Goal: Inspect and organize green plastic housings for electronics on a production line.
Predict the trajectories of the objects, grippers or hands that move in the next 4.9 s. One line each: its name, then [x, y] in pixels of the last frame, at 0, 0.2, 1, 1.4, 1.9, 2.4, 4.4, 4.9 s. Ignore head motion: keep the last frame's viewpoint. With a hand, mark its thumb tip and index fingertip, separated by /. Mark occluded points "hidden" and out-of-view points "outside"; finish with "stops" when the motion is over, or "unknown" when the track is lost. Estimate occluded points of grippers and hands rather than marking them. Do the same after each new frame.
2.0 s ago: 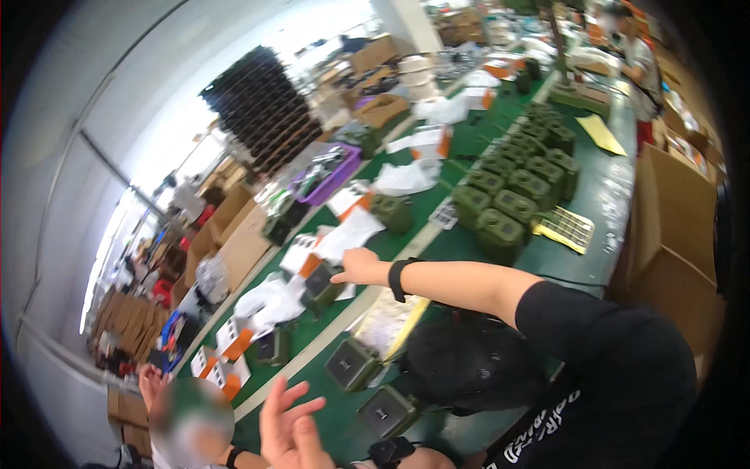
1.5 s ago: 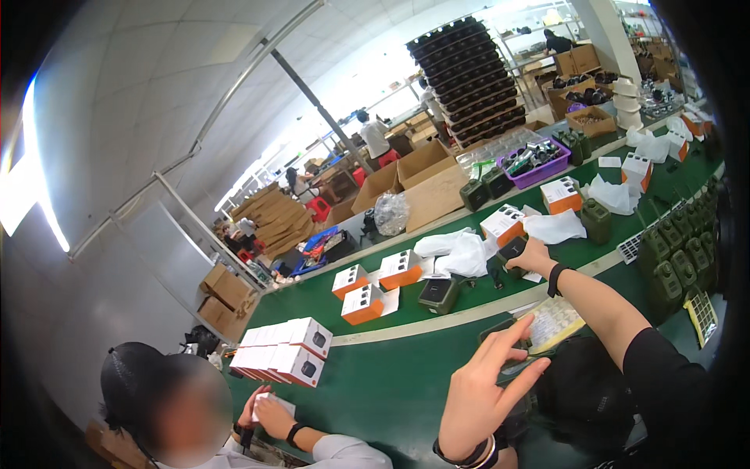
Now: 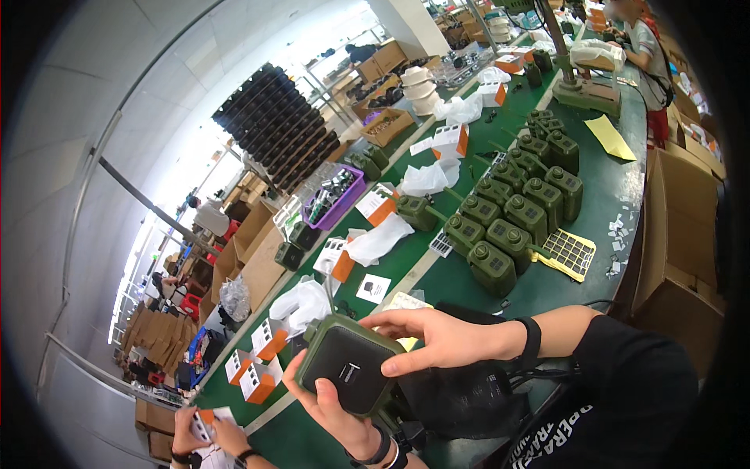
green speaker with black grille: [349, 367] [365, 336] [398, 374] [584, 149] [574, 179] stops
green speaker with black grille: [287, 364] [287, 364] [287, 364] [287, 364] [287, 364] [332, 314] [367, 341] [387, 372]
left hand: [320, 378]/[300, 352] [331, 366]/[306, 343] [381, 403]/[359, 344] [377, 411]/[367, 374] outside outside/[386, 459] [342, 399]/[328, 344] [354, 415]/[320, 354]
right hand: [385, 374]/[361, 329] [395, 362]/[377, 308] [419, 385]/[381, 332] [586, 167]/[609, 146] [460, 211]/[462, 174] [339, 326]/[343, 296] [397, 365]/[373, 351] [398, 389]/[371, 324]

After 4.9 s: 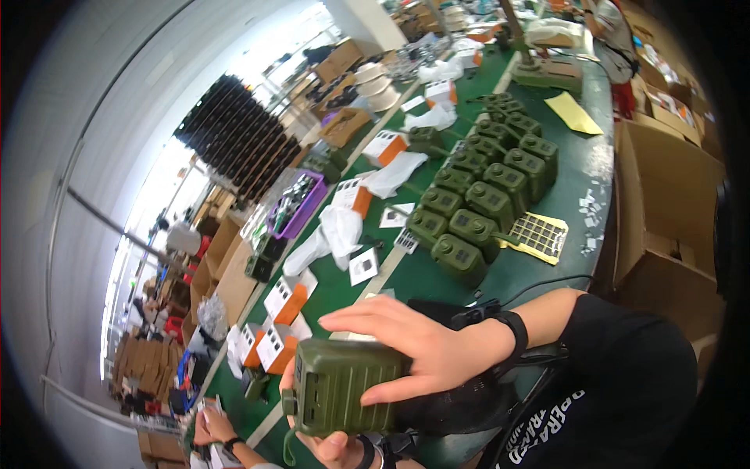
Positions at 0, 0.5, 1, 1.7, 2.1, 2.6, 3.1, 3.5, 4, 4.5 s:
green speaker with black grille: [348, 387] [343, 274] [338, 259] stops
green speaker with black grille: [255, 383] [255, 383] [255, 383] [255, 383] [255, 383] [280, 350] [371, 399] [342, 345] [341, 365] [330, 364]
left hand: [332, 427]/[293, 367] [308, 398]/[293, 384] [292, 438]/[272, 417] [302, 433]/[273, 412] [234, 454]/[227, 436] [256, 421]/[241, 406] [400, 367]/[377, 302] [371, 363]/[319, 343] [331, 388]/[287, 371] [290, 375]/[278, 357]
right hand: [370, 398]/[332, 335] [343, 292]/[352, 258] [325, 299]/[310, 276] [319, 270]/[322, 252] [289, 354]/[291, 333] [266, 323]/[281, 320] [412, 244]/[437, 271] [380, 331]/[342, 276] [356, 366]/[321, 310] [348, 364]/[319, 326]

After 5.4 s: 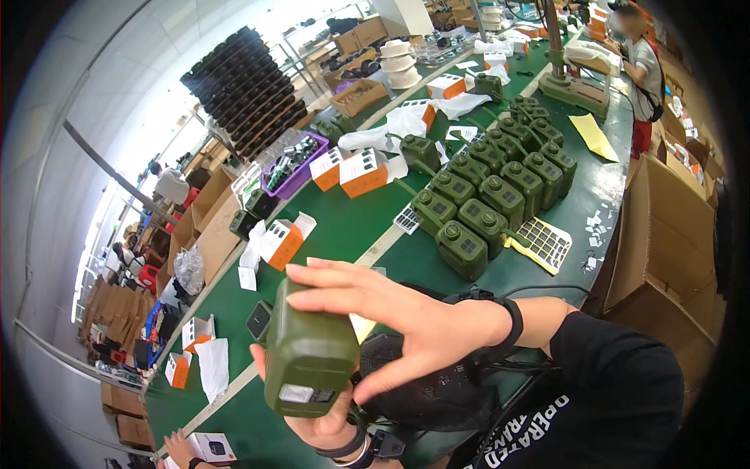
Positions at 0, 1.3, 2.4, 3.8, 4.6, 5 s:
green speaker with black grille: [309, 349] [318, 350] [335, 228] [363, 184] stops
green speaker with black grille: [261, 320] [261, 320] [261, 320] [356, 360] [323, 338] [325, 320]
left hand: [273, 386]/[276, 321] [281, 358]/[307, 314] [337, 367]/[286, 332] [381, 396]/[325, 335] [288, 363]/[268, 330] [293, 385]/[293, 319]
right hand: [365, 404]/[301, 304] [360, 415]/[328, 269] [333, 236]/[343, 220] [407, 392]/[341, 393] [381, 374]/[343, 278] [375, 353]/[347, 354]

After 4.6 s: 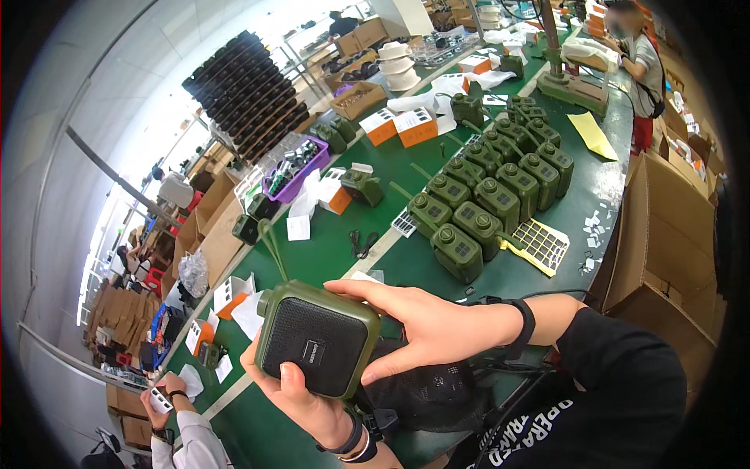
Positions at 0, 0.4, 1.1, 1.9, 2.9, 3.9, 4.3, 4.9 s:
green speaker with black grille: [316, 341] [318, 324] [331, 361] [349, 217] [380, 184] stops
green speaker with black grille: [211, 355] [211, 355] [211, 355] [211, 355] [245, 347] [461, 385] [480, 340] [419, 372]
left hand: [279, 364]/[263, 333] [285, 385]/[286, 322] [277, 395]/[300, 317] outside [214, 326]/[229, 331] [314, 379]/[335, 397] [328, 386]/[356, 364] [336, 417]/[365, 337]
right hand: [368, 376]/[333, 284] [361, 356]/[331, 357] [380, 389]/[331, 286] [352, 244]/[359, 208] unknown

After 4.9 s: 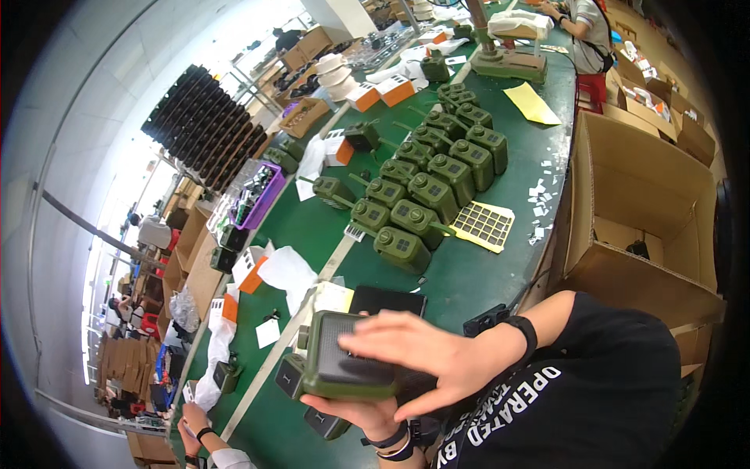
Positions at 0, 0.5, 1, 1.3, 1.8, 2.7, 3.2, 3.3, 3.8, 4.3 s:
green speaker with black grille: [353, 356] [347, 357] [341, 353] [353, 364] [360, 369] [512, 122] [504, 137] stops
left hand: [301, 403]/[318, 335] [297, 391]/[293, 348] [330, 378]/[344, 334] [314, 409]/[329, 352] [327, 391]/[331, 355] outside outside/[341, 461] outside/[341, 458] outside [165, 343]/[158, 344]
right hand: [396, 414]/[355, 341] [391, 386]/[351, 308] [374, 409]/[346, 307] [392, 384]/[335, 349] [394, 392]/[360, 317] [517, 134]/[530, 115] [484, 151]/[493, 120] [484, 167]/[492, 135] [479, 219]/[482, 187] [481, 239]/[476, 217]

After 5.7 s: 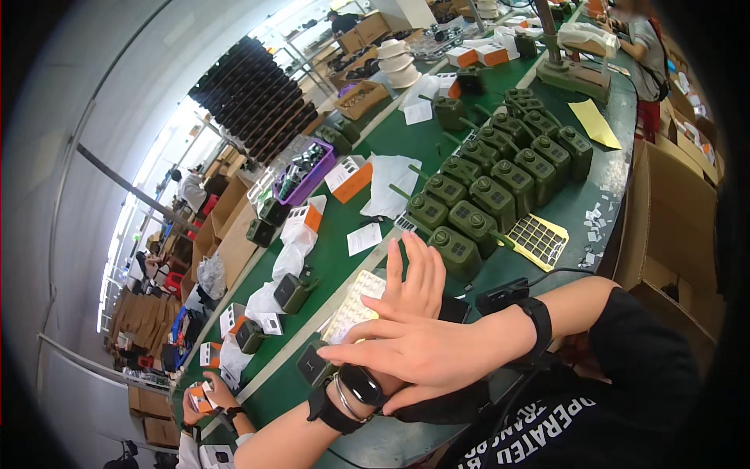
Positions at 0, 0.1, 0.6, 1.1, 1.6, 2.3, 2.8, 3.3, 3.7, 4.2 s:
green speaker with black grille: [293, 292] [293, 292] [293, 292] [293, 292] [293, 292] [307, 230] [400, 360] [407, 387] [417, 367] [403, 382]
left hand: [423, 299]/[428, 247] [417, 291]/[420, 241] [407, 296]/[405, 245] [403, 300]/[401, 251] [301, 252]/[272, 248] [312, 247]/[288, 256] [372, 411]/[363, 325] [377, 424]/[353, 371] [362, 371]/[343, 333] [377, 433]/[377, 350]
right hand: [389, 406]/[331, 349] [392, 410]/[329, 369] [386, 412]/[338, 364] [389, 420]/[343, 359] [508, 326]/[516, 246] [536, 284]/[539, 240] [440, 383]/[431, 316] [441, 414]/[413, 374] [432, 377]/[420, 332] [461, 403]/[448, 346]

